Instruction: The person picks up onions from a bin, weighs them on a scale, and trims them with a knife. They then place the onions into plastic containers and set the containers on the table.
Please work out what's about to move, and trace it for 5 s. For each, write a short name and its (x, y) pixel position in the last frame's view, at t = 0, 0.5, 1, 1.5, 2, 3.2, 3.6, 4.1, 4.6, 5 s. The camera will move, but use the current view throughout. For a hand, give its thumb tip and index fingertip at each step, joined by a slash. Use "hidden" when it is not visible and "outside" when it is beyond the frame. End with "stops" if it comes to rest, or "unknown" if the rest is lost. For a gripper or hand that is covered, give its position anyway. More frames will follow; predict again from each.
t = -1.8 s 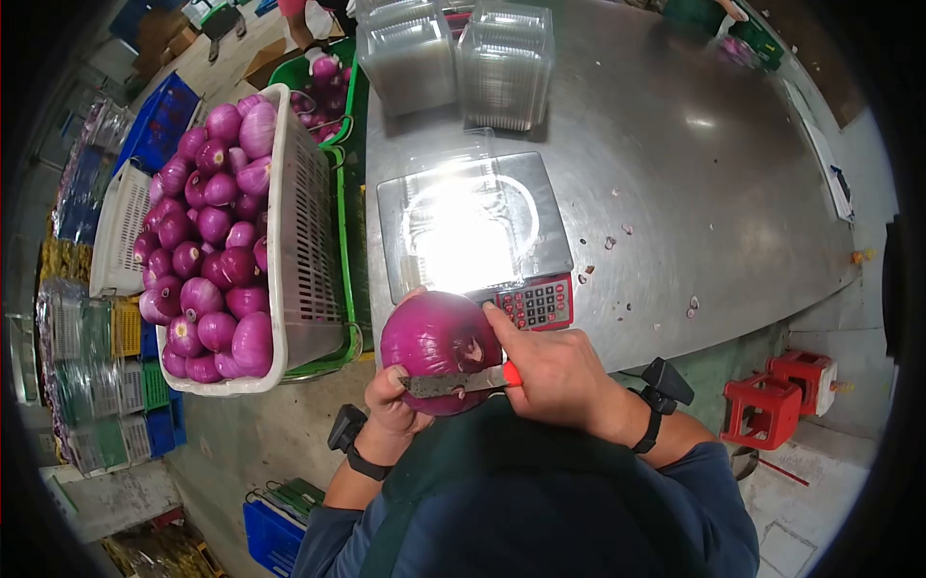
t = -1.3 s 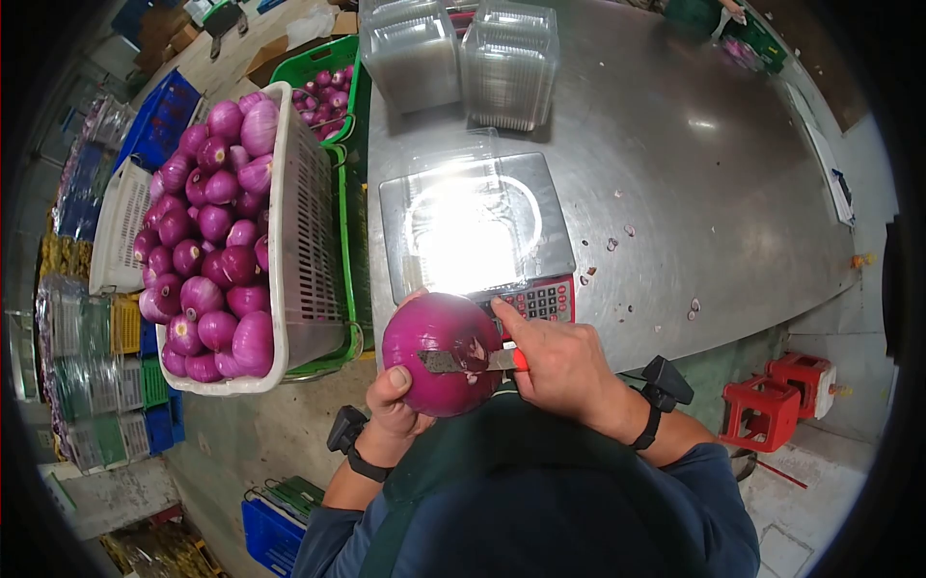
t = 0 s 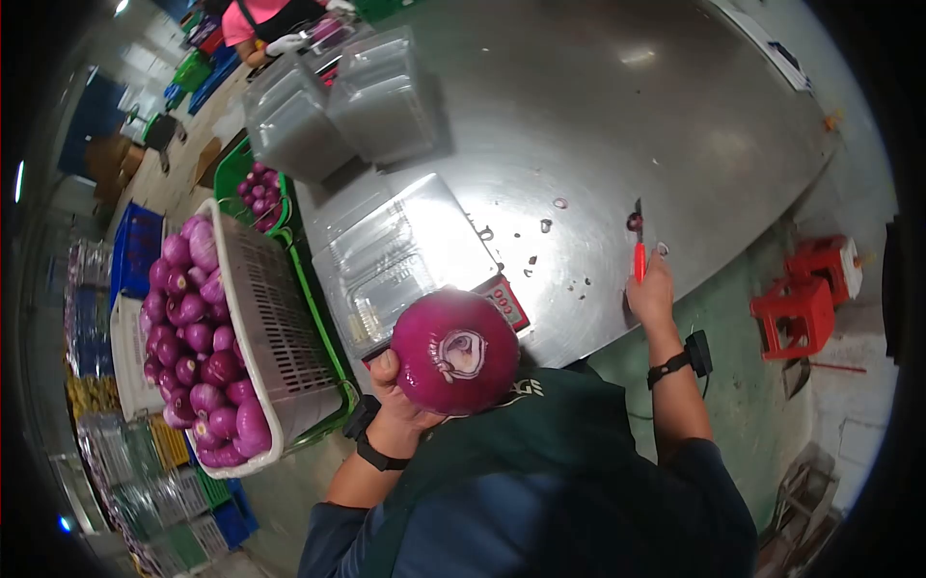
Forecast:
large red onion: (454, 351) (428, 360) (421, 362) (414, 359) (337, 309) (372, 292) stops
clear plastic clamshell container: (379, 275) (379, 275) (379, 275) (379, 275) (379, 275) (379, 275) (379, 275) (372, 270) (366, 288) (370, 289)
left hand: (388, 353)/(455, 304) (358, 383)/(420, 299) (354, 388)/(406, 302) (350, 383)/(393, 298) (317, 322)/(303, 268) (316, 329)/(306, 318) (309, 364)/(307, 354) (339, 353)/(339, 346) (361, 356)/(354, 353) (345, 350)/(341, 346)
right hand: (634, 276)/(646, 256) (459, 414)/(439, 375) (436, 410)/(425, 372) (490, 283)/(498, 276) (558, 265)/(573, 247) (471, 211)/(477, 200) (392, 197)/(405, 194) (381, 207)/(396, 185) (427, 312)/(410, 249) (430, 306)/(433, 284)

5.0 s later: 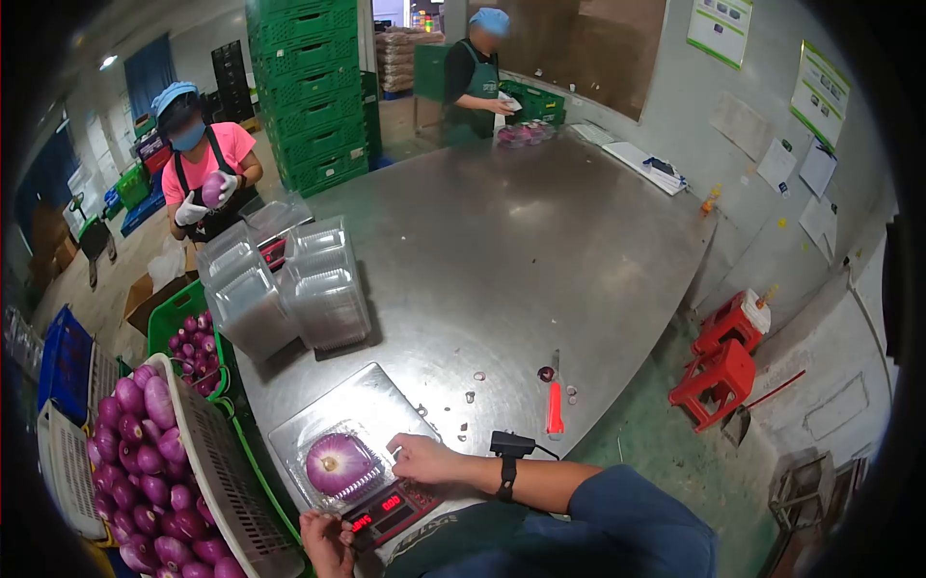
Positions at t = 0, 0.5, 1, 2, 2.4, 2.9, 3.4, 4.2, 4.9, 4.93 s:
large red onion: (339, 464) (361, 446) (463, 335) (507, 195) (507, 195) (507, 195) (507, 195) hidden hidden hidden
clear plastic clamshell container: (340, 462) (363, 444) (464, 334) (507, 195) (507, 195) (507, 195) (507, 195) hidden hidden hidden
clear plastic clamshell container: hidden hidden hidden (312, 268) (310, 247) (335, 449) (327, 442) stops
red onion: (183, 558) (183, 558) (183, 558) (183, 558) (183, 558) outside (255, 518) (317, 475) (368, 436) (369, 438)
red onion: hidden hidden hidden (143, 550) (143, 550) (143, 550) (143, 550) (133, 571) (293, 523) (299, 512)
left hand: (325, 513)/(320, 510) (343, 476)/(331, 468) (414, 413)/(401, 405) outside outside (196, 577)/(175, 575) (172, 571)/(144, 555) unknown
right hand: (394, 472)/(391, 455) (412, 436)/(425, 414) (484, 322)/(471, 337) (307, 294)/(319, 293) (313, 255)/(314, 267) (341, 507)/(321, 487) (248, 532)/(233, 503) (190, 531)/(169, 519) (337, 406)/(342, 386) (338, 409)/(343, 386)

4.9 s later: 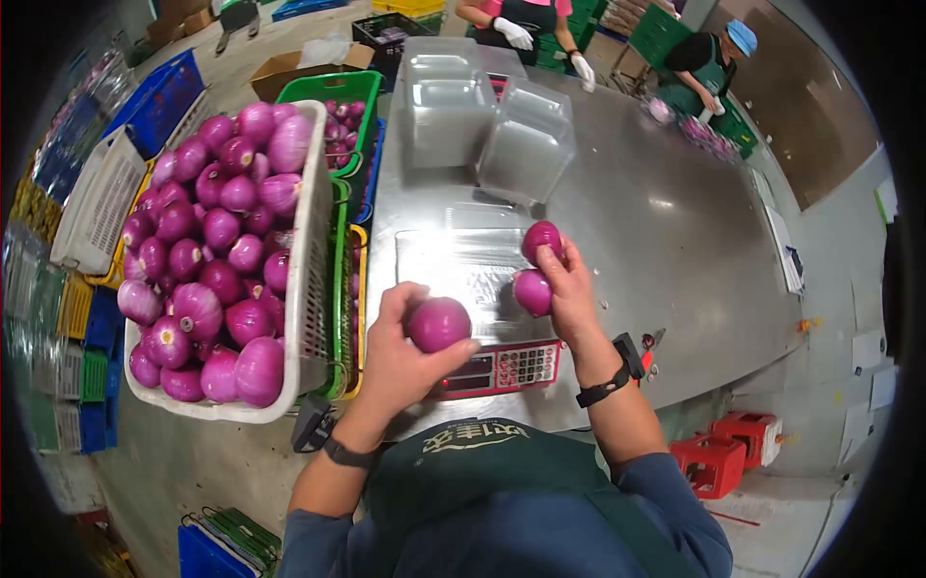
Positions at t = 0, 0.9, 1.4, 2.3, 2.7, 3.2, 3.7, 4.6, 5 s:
red-handled knife: (648, 355) (648, 355) (648, 355) (648, 355) (648, 355) (648, 363) (652, 362) (580, 334) (580, 334)
clear plastic clamshell container: (482, 279) (482, 279) (472, 280) (587, 318) (680, 264) (750, 217) stops
red onion: (532, 292) (511, 307) (511, 307) (577, 328) (670, 269) hidden hidden hidden hidden
red onion: (438, 327) (464, 313) (464, 313) (531, 322) (655, 257) hidden hidden hidden hidden
small red onion: (543, 243) (493, 280) (493, 280) (567, 306) hidden hidden hidden hidden hidden
left hand: (466, 343)/(429, 296) (451, 315)/(433, 290) (438, 346)/(432, 334) (508, 342)/(502, 324) (553, 327)/(540, 319) (525, 325)/(514, 321) (522, 347)/(511, 340) (523, 361)/(513, 356) (495, 358)/(484, 348)
right hand: (542, 246)/(544, 230) (550, 270)/(557, 258) (513, 231)/(519, 209) (587, 331)/(590, 301) (683, 268)/(666, 267) (648, 365)/(658, 368) (655, 362)/(661, 363) (661, 331)/(654, 327) (672, 340)/(662, 335)

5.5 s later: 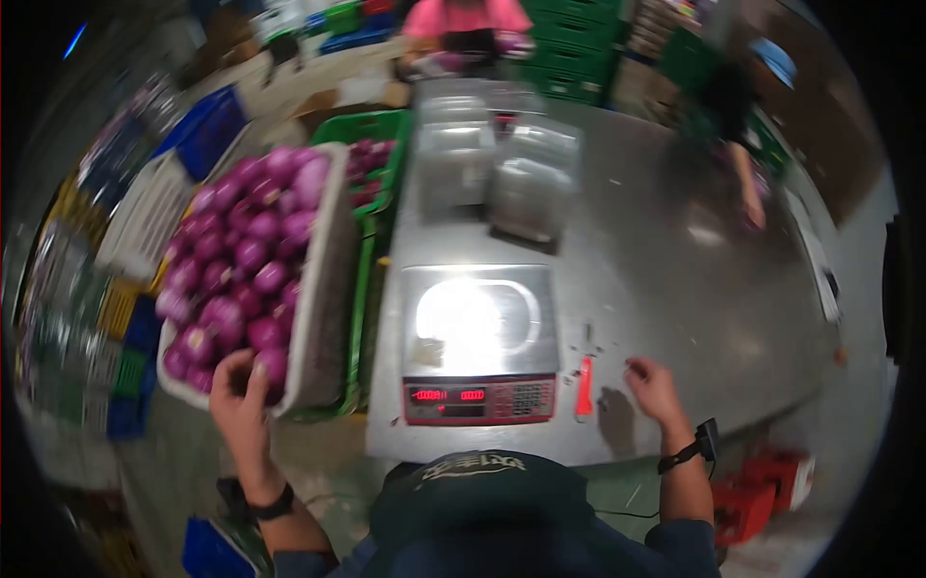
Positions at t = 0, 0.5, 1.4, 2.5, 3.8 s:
clear plastic clamshell container: hidden (536, 160) (484, 309) (497, 315) (497, 315)
red onion: (269, 370) (259, 372) (274, 357) (468, 334) (532, 332)
red onion: hidden (190, 373) (190, 373) (191, 339) (485, 331)
left hand: (259, 365)/(249, 356) (267, 385)/(241, 364) (235, 350)/(263, 330) (203, 351)/(177, 323) (496, 349)/(480, 318)
right hand: (627, 375)/(629, 366) (517, 167)/(527, 173) (453, 371)/(453, 353) (465, 343)/(485, 301) (516, 354)/(542, 305)

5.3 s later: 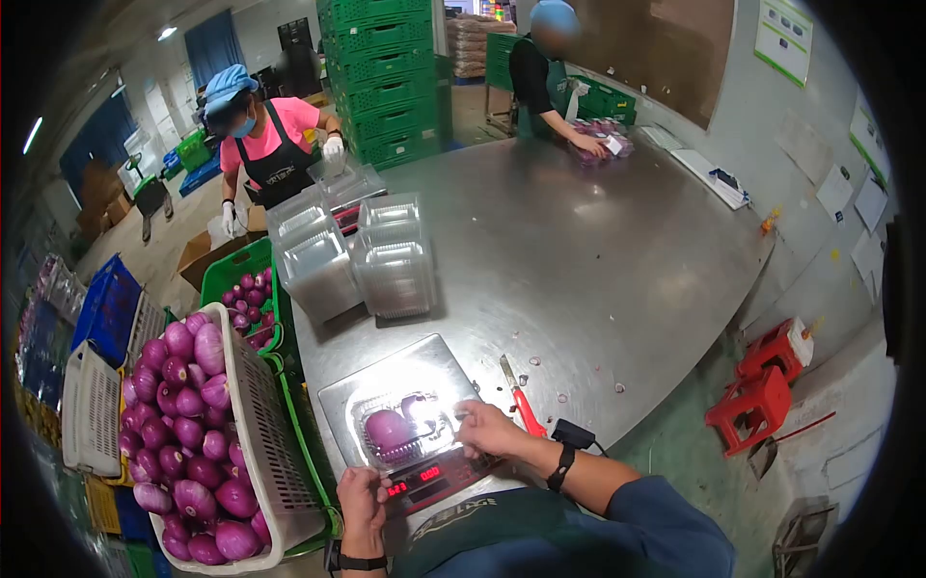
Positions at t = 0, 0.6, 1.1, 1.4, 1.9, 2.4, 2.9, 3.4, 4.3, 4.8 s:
clear plastic clamshell container: (405, 425) (484, 396) (571, 237) (574, 160) (574, 160) (574, 160) (574, 160) hidden hidden hidden
clear plastic clamshell container: hidden hidden (392, 230) (392, 230) (384, 233) (387, 234) (386, 280) (401, 408) stops
red onion: (422, 415) (499, 389) (569, 229) hidden hidden hidden hidden hidden hidden hidden
red onion: (386, 429) (464, 402) (584, 243) hidden hidden hidden hidden hidden hidden hidden
red onion: (237, 539) (237, 539) (237, 539) (237, 539) (230, 537) (231, 538) (232, 537) (225, 536) (312, 514) (360, 484)
left hand: (371, 472)/(367, 472) (441, 441)/(436, 427) (416, 449)/(403, 441) (277, 518)/(265, 515) (245, 526)/(226, 523) (245, 526)/(235, 528) (245, 526)/(237, 529) (222, 528)/(197, 527) (261, 555)/(246, 524) (188, 492)/(186, 474)
right hand: (455, 436)/(451, 408) (509, 400)/(502, 393) (574, 248)/(578, 252) (478, 252)/(477, 248) (381, 261)/(392, 265) (386, 257)/(400, 263) (400, 318)/(406, 325) (411, 469)/(415, 458) (304, 551)/(280, 495) (345, 504)/(346, 454)

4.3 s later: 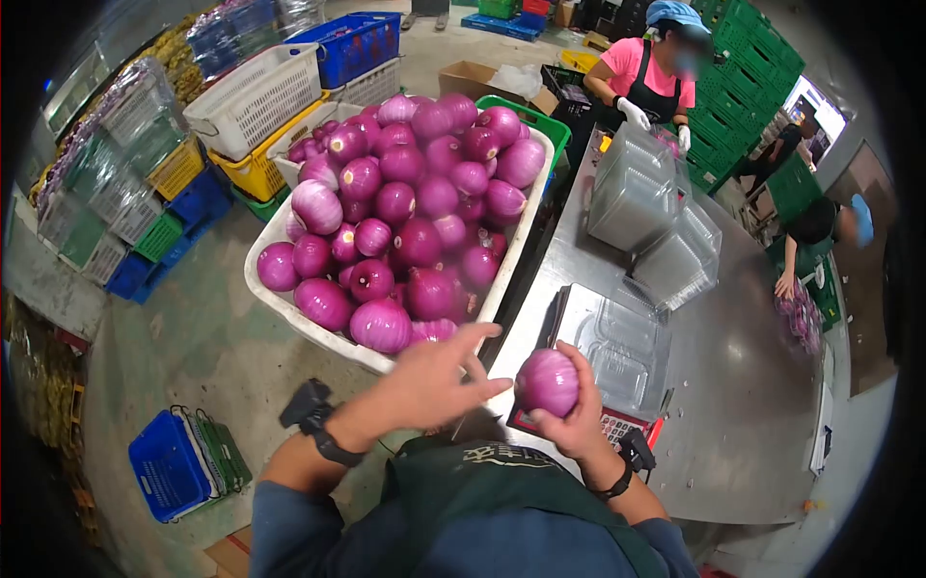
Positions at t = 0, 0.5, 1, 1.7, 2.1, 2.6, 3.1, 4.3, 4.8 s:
clear plastic clamshell container: (622, 358) (622, 358) (622, 358) (622, 358) (622, 358) (622, 358) (633, 373) (783, 351) (797, 327)
red onion: (548, 383) (601, 392) (634, 385) (669, 373) (659, 371) (644, 375) (649, 374) (779, 358) hidden
red onion: hidden hidden (431, 241) (584, 350) (636, 381) (619, 371) (622, 372) (780, 343) hidden
left hand: (505, 391)/(486, 341) (409, 247)/(429, 232) (426, 258)/(457, 223) (601, 367)/(590, 308) (642, 396)/(657, 359) (602, 391)/(597, 350) (589, 390)/(585, 386) (633, 378)/(624, 366) (469, 365)/(451, 351)
right hand: (531, 415)/(558, 348) (608, 403)/(616, 362) (643, 396)/(648, 362) (658, 390)/(686, 350) (652, 390)/(677, 349) (670, 355)/(681, 344) (662, 420)/(675, 375) (764, 352)/(763, 355) (690, 256)/(689, 260)

